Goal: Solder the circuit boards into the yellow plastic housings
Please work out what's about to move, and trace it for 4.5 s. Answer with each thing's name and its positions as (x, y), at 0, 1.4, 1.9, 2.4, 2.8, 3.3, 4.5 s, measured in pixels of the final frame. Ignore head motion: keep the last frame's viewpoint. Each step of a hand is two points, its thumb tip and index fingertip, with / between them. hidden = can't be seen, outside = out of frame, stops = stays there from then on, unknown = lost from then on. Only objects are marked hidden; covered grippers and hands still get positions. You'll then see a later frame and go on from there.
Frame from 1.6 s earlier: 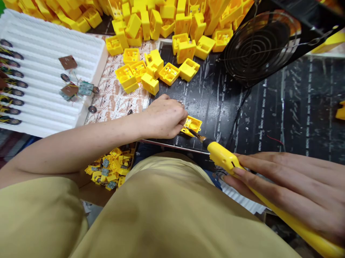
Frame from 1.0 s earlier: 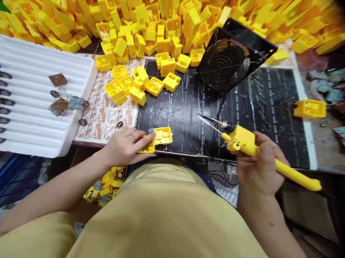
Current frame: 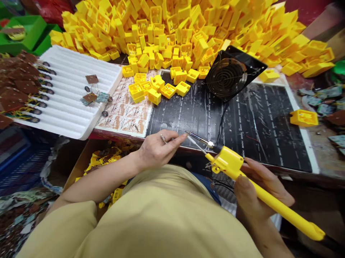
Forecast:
yellow soldering gun: (231, 165) hidden (318, 71) (241, 91) (184, 77) (203, 107) (216, 111)
yellow plastic housing: hidden hidden hidden hidden (155, 102) (174, 116) (178, 119)
yellow plastic housing: hidden hidden hidden (173, 120) (172, 118) (193, 134) (198, 129)

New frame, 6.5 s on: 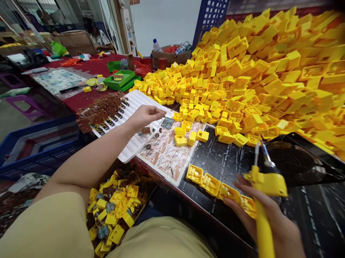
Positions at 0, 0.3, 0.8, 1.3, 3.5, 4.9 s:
yellow soldering gun: (264, 188) (211, 159) (227, 183) (249, 216) (248, 186) (261, 214)
yellow plastic housing: (195, 174) (195, 174) (195, 174) (207, 176) (202, 178) (201, 177)
yellow plastic housing: (249, 206) (259, 210) stops
wired circuit board: (167, 123) (187, 149) (182, 163) (177, 174) (185, 171) hidden
left hand: (170, 115)/(163, 118) (194, 141)/(183, 141) (190, 171)/(190, 173) (191, 169)/(193, 171) (186, 159)/(187, 160) (193, 172)/(193, 173)
right hand: (229, 199)/(239, 181) (195, 180)/(199, 168) unknown

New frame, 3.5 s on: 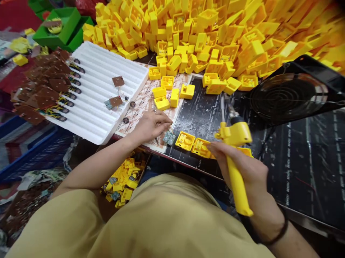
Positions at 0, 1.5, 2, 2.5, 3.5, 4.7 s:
yellow soldering gun: (233, 138) (244, 165) (222, 164) (229, 166) (279, 155) (246, 135)
wired circuit board: (169, 138) hidden hidden hidden (174, 145) hidden
wired circuit board: (118, 81) (118, 81) (118, 81) (118, 81) (118, 81) (165, 94)
left hand: (169, 125)/(171, 126) (178, 137)/(178, 137) (179, 135)/(179, 137) (179, 135)/(180, 137) (180, 129)/(180, 131) (171, 80)/(166, 81)
right hand: (212, 152)/(211, 143) (250, 176)/(263, 159) (221, 175)/(234, 178) (231, 179)/(241, 182) (251, 180)/(273, 153) (221, 150)/(221, 140)

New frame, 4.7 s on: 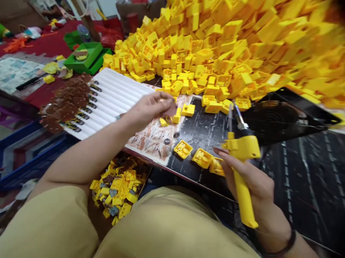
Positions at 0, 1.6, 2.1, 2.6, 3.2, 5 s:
yellow soldering gun: (240, 152) (267, 158) (266, 175) (265, 193) (237, 188) (240, 181)
right hand: (220, 164)/(219, 155) (233, 177)/(248, 160) unknown

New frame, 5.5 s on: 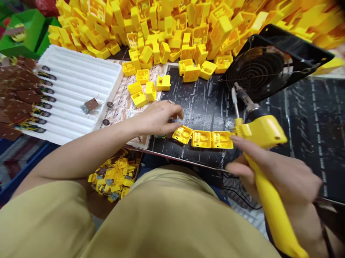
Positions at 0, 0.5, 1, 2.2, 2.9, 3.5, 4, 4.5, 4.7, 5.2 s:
yellow soldering gun: (259, 136) (212, 125) (208, 125) hidden (219, 163) (232, 161) (237, 159) (241, 158) (244, 157) (235, 156)
yellow plastic housing: (183, 134) (167, 131) (164, 132) hidden hidden hidden (166, 130) hidden hidden hidden
yellow plastic housing: (202, 139) (192, 139) (182, 139) (188, 135) stops
yellow plastic housing: (222, 140) (213, 141) (204, 142) (208, 139) stops
left hand: (175, 123)/(177, 119) (172, 144)/(175, 125) (95, 93)/(95, 97) (179, 131)/(176, 134) (178, 131)/(176, 134) (179, 131)/(174, 134) (177, 133)/(177, 129) (179, 124)/(178, 127) (180, 126)/(178, 129) (179, 125)/(175, 128)
right hand: (227, 158)/(229, 141) (189, 141)/(189, 129) (189, 143)/(190, 128) unknown

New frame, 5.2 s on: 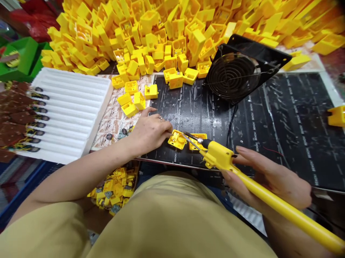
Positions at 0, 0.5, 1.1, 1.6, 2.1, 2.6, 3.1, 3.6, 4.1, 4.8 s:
yellow soldering gun: (219, 156) (212, 159) (219, 156) (226, 131) (191, 130) (188, 129) (180, 127) (196, 129) (199, 128) (191, 128)
yellow plastic housing: (177, 139) (177, 140) (179, 139) (181, 142) (157, 108) stops
yellow plastic housing: (198, 141) (198, 141) (198, 141) (198, 141) (198, 141) (198, 141) (172, 143) (178, 142) (175, 134) (176, 145)
wired circuit board: hidden hidden hidden hidden (116, 139) (118, 139) (162, 146) (174, 154) (151, 153) hidden
left hand: (168, 131)/(166, 134) (173, 130)/(171, 132) (171, 128)/(171, 133) (175, 139)/(184, 134) (110, 130)/(113, 132) (111, 145)/(113, 146) (147, 143)/(146, 141) (161, 144)/(171, 136) (159, 136)/(164, 141) (167, 139)/(167, 140)
right hand: (221, 167)/(241, 148) (217, 171)/(220, 170) (226, 172)/(225, 169) (207, 155)/(205, 142) (174, 155)/(174, 138) (170, 155)/(169, 136) (163, 148)/(164, 143) (178, 152)/(188, 143) (172, 160)/(181, 140) (177, 156)/(178, 137)

